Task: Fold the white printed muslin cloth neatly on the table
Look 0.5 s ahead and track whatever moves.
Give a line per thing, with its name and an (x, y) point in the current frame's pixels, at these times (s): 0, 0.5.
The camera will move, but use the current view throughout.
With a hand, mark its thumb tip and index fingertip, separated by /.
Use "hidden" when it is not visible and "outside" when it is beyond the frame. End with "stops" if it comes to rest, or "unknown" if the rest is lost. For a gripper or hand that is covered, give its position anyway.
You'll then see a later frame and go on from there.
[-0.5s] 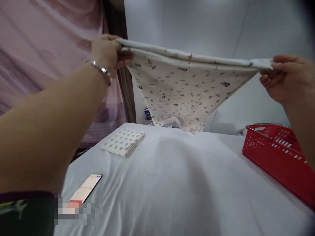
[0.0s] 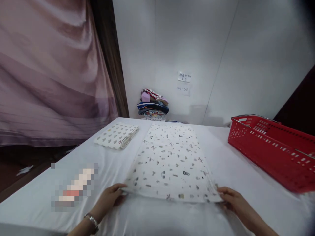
left hand: (127, 188)/(127, 187) (110, 199)/(116, 194)
right hand: (219, 192)/(218, 191) (218, 208)/(217, 206)

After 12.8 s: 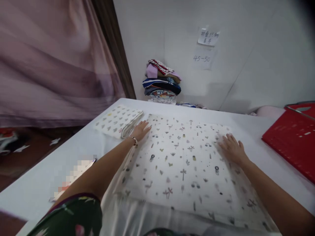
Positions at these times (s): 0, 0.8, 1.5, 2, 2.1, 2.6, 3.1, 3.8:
large white printed muslin cloth: (186, 157) (200, 177) (197, 181) stops
left hand: (150, 129)/(149, 124) (117, 197)/(119, 187) (119, 189)/(121, 181) (120, 188)/(121, 178) (119, 189)/(120, 178) (120, 196)/(122, 193) (114, 200)/(115, 194) (117, 194)/(118, 192)
right hand: (221, 145)/(222, 138) (190, 190)/(187, 179) (147, 196)/(144, 194) (131, 197)/(130, 184) (134, 190)/(131, 182) (136, 187)/(133, 181) (129, 194)/(126, 186) (124, 197)/(123, 189)

